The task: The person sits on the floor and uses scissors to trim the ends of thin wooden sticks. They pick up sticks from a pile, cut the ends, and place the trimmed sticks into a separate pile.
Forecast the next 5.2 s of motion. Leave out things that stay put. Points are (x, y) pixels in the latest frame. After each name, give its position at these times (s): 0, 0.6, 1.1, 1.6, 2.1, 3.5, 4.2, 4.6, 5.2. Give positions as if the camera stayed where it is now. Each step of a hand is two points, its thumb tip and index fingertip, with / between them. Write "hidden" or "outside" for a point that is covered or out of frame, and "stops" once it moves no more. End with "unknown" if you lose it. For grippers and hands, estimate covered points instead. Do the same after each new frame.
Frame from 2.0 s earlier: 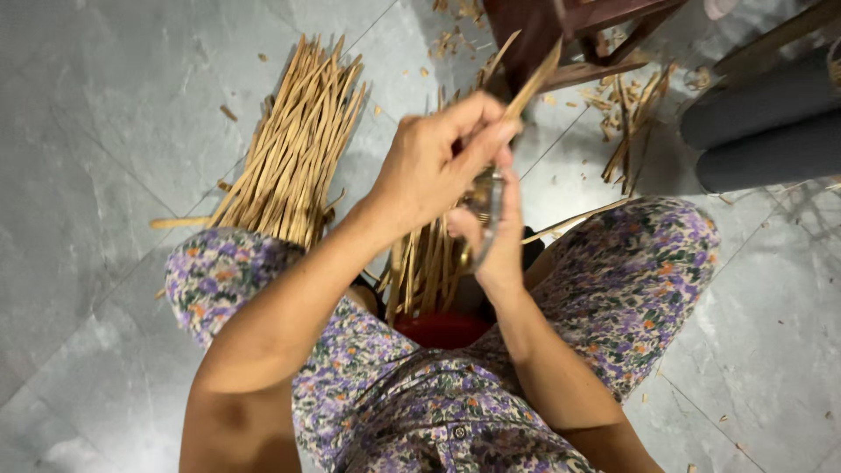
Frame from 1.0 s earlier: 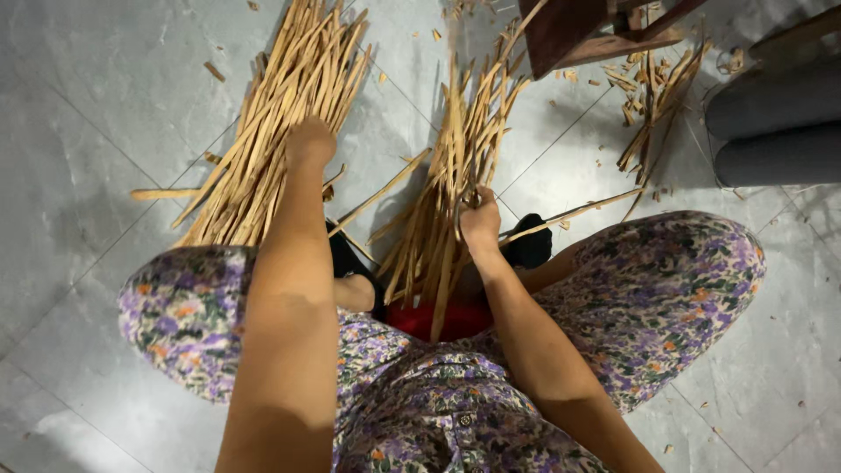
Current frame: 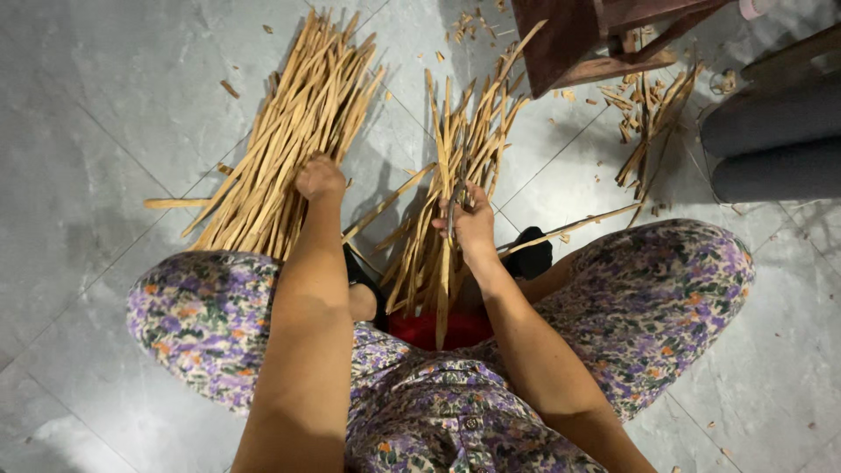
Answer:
metal scissors: (459, 192) (459, 173) (455, 182) (525, 165) (544, 180) (475, 185) (458, 187) (457, 178) (439, 191)
thin tan stick: hidden (404, 79) (470, 134) (464, 187) (490, 211) hidden hidden hidden hidden
thin tan stick: hidden hidden hidden hidden hidden hidden hidden (394, 112) (425, 146)
left hand: (325, 153)/(314, 152) (413, 87)/(413, 79) (492, 109)/(492, 92) (480, 131)/(485, 115) (511, 179)/(517, 167) (351, 77)/(348, 81) (333, 162)/(323, 164) (407, 102)/(416, 111) (439, 85)/(451, 82)
right hand: (446, 197)/(460, 177) (437, 182)/(462, 156) (433, 200)/(449, 171) (492, 204)/(516, 152) (512, 229)/(534, 158) (453, 185)/(468, 164) (445, 193)/(459, 173) (432, 181)/(450, 159) (418, 207)/(426, 183)

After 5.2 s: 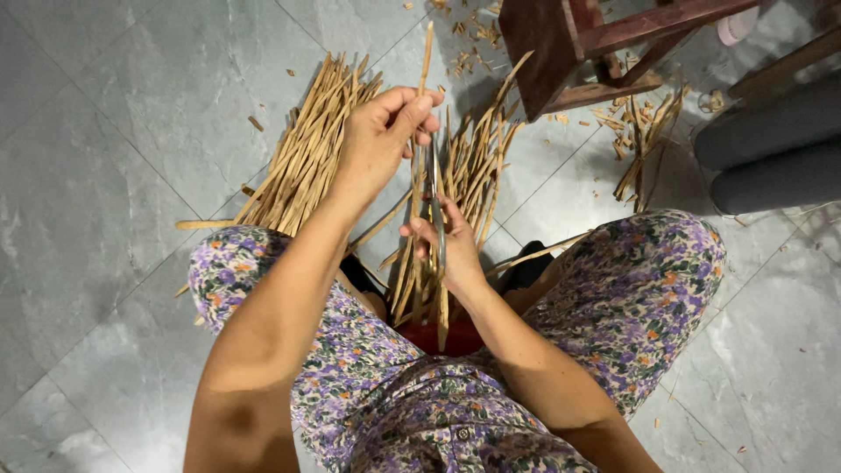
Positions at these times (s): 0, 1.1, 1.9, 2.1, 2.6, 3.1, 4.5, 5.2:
metal scissors: (436, 204) (510, 177) (453, 201) (454, 196) (466, 208) (457, 213) (466, 166) (510, 168)
thin tan stick: (418, 158) (465, 205) (437, 141) (425, 122) hidden hidden hidden hidden
thin tan stick: hidden hidden hidden hidden hidden hidden (427, 153) (464, 190)
left hand: (426, 105)/(438, 104) (482, 187)/(483, 185) (445, 121)/(447, 127) (425, 97)/(425, 100) (357, 163)/(350, 170) (348, 184)/(348, 193) (423, 133)/(417, 113) (472, 147)/(468, 142)
right hand: (417, 218)/(425, 198) (486, 210)/(496, 170) (430, 216)/(441, 192) (431, 212)/(441, 194) (455, 215)/(467, 195) (444, 218)/(456, 199) (442, 188)/(459, 163) (480, 190)/(500, 158)

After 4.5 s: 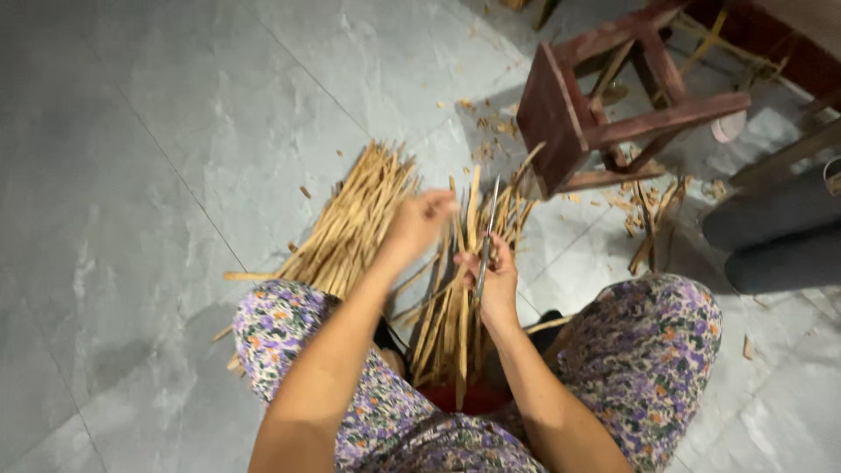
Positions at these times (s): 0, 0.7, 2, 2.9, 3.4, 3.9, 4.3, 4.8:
metal scissors: (488, 236) (525, 238) (535, 239) (498, 273) (473, 293) (477, 271) (512, 233) (531, 237)
thin tan stick: (455, 223) (486, 254) (484, 270) hidden hidden hidden hidden hidden
thin tan stick: hidden hidden hidden hidden hidden (430, 207) (468, 213) (486, 260)
left hand: (452, 207)/(447, 192) (493, 219)/(490, 215) (501, 218)/(501, 217) (398, 212)/(395, 218) (393, 265)/(388, 246) (436, 202)/(432, 191) (473, 198)/(478, 191) (493, 247)/(501, 245)
right hand: (467, 254)/(482, 234) (500, 254)/(517, 230) (504, 258)/(521, 236) (485, 275)/(498, 256) (465, 301)/(476, 286) (465, 275)/(477, 259) (490, 250)/(506, 227) (504, 267)/(527, 227)

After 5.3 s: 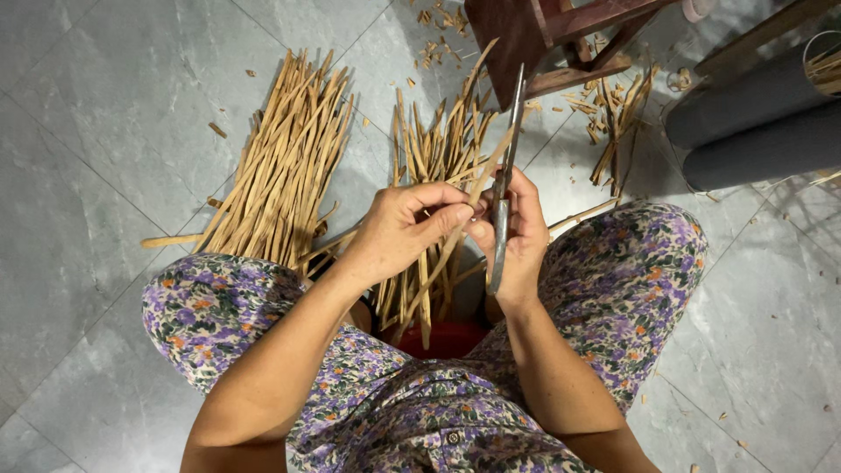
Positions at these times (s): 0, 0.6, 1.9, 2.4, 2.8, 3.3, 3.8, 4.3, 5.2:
metal scissors: (503, 181) (519, 183) (431, 218) (427, 227) (427, 228) (434, 186) (519, 159) (519, 171) (490, 161)
thin tan stick: hidden hidden hidden hidden hidden (393, 129) (456, 150) (452, 194) (449, 148)
left hand: (465, 213)/(472, 209) (471, 199)/(476, 199) (384, 228)/(383, 235) (357, 203)/(344, 194) (337, 205)/(325, 202) (396, 122)/(395, 127) (454, 162)/(460, 171) (459, 207)/(446, 211) (460, 154)/(466, 151)
right hand: (471, 224)/(499, 170) (477, 213)/(507, 170) (415, 223)/(432, 201) (417, 239)/(426, 221) (417, 242)/(428, 220) (427, 204)/(437, 179) (497, 192)/(512, 143) (497, 221)/(512, 157) (460, 196)/(482, 160)

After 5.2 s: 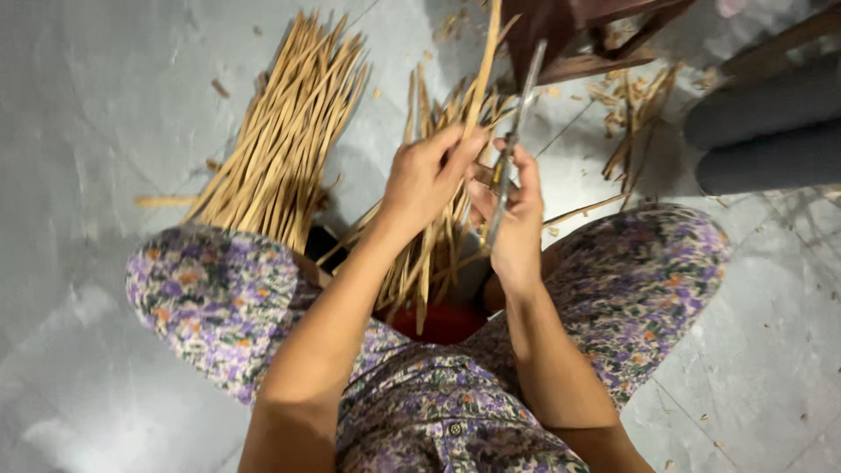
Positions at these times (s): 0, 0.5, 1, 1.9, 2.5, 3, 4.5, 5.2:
metal scissors: (509, 148) (461, 176) (454, 187) (473, 163) (435, 178) (518, 162) (543, 178) (475, 169)
thin tan stick: hidden hidden hidden (451, 98) (413, 148) (441, 185) (452, 216) (473, 138)
left hand: (480, 139)/(484, 136) (373, 112)/(368, 102) (329, 188)/(305, 173) (449, 116)/(449, 120) (430, 76)/(437, 63) (471, 133)/(473, 125) (502, 170)/(506, 160) (346, 55)/(349, 56)
right hand: (473, 183)/(500, 147) (449, 187)/(464, 164) (441, 194)/(453, 178) (450, 167)/(471, 147) (417, 190)/(433, 158) (484, 200)/(510, 143) (504, 211)/(531, 161) (456, 165)/(474, 145)

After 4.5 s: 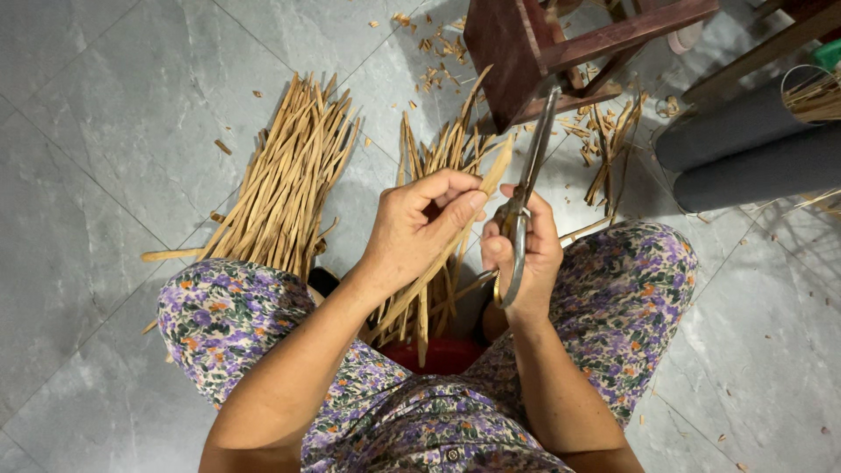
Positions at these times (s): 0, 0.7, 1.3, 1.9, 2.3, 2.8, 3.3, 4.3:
metal scissors: (518, 204) (463, 203) (443, 216) (454, 203) (447, 218) (419, 258) (523, 203) (523, 215)
thin tan stick: (444, 247) (458, 175) hidden hidden hidden hidden hidden hidden
thin tan stick: hidden hidden hidden (406, 152) (450, 141) (410, 163) (465, 215) (479, 240)
left hand: (478, 199)/(482, 190) (337, 113)/(340, 113) (320, 203)/(306, 198) (407, 154)/(404, 143) (444, 162)/(442, 149) (424, 112)/(433, 102) (482, 202)/(489, 185) (496, 229)/(498, 220)
right hand: (486, 236)/(507, 190) (445, 200)/(460, 181) (431, 225)/(447, 205) (434, 206)/(452, 189) (419, 216)/(427, 194) (397, 249)/(403, 223) (505, 257)/(510, 186) (510, 267)/(507, 203)

